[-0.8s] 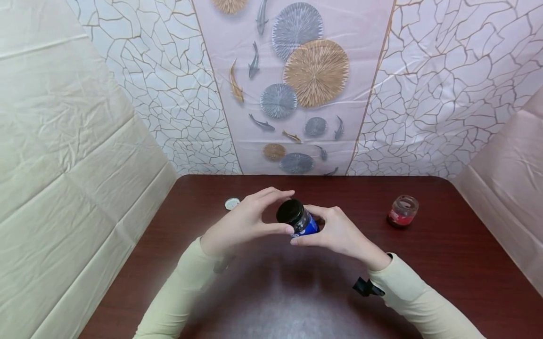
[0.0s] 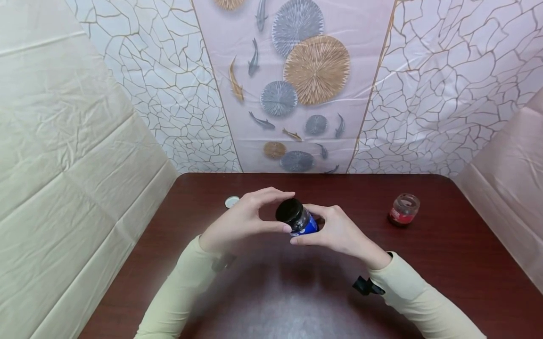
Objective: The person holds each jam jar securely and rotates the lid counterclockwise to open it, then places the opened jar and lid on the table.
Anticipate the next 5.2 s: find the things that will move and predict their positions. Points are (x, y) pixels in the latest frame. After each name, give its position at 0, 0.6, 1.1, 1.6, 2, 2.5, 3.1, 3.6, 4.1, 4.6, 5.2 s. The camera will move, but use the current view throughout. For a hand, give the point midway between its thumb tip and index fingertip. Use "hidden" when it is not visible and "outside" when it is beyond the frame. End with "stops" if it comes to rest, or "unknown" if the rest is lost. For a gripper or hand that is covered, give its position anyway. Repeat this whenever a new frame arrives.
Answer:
black jar lid with white inside: (289, 211) (288, 212) (288, 214) (288, 213) (289, 212) (288, 215) (287, 215) (284, 210) (279, 202) (278, 199) (273, 196)
left hand: (299, 211) (300, 212) (297, 216) (298, 216) (299, 215) (297, 217) (296, 215) (294, 211) (289, 203) (286, 201) (279, 197)

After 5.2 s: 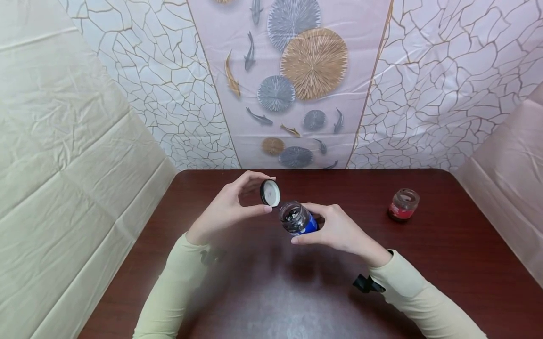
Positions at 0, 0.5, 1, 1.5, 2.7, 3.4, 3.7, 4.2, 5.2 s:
black jar lid with white inside: (270, 193) (258, 189) (234, 182) (211, 180) (204, 204) (208, 214) (209, 215) (207, 215) (204, 213)
left hand: (277, 195) (265, 189) (240, 182) (218, 179) (210, 204) (214, 212) (215, 215) (213, 215) (209, 214)
right hand: (296, 223) (297, 222) (298, 221) (301, 220) (302, 217) (302, 217) (302, 217) (302, 217) (307, 216)

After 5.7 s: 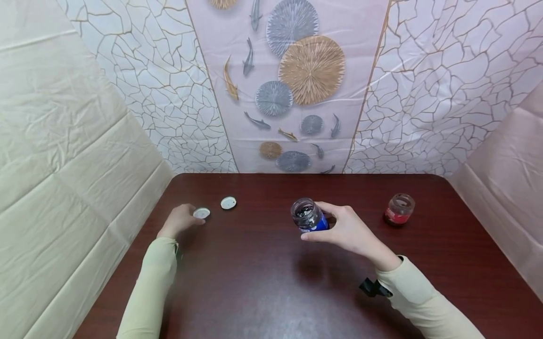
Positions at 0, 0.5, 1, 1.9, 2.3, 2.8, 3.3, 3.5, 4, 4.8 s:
glass jam jar with blue label: (309, 216) (308, 214) (310, 213) (316, 210) (324, 207) (335, 208) (351, 209) (354, 210) (360, 214) (362, 216)
right hand: (307, 220) (308, 218) (309, 217) (315, 214) (323, 212) (333, 211) (349, 211) (353, 212) (360, 214) (361, 217)

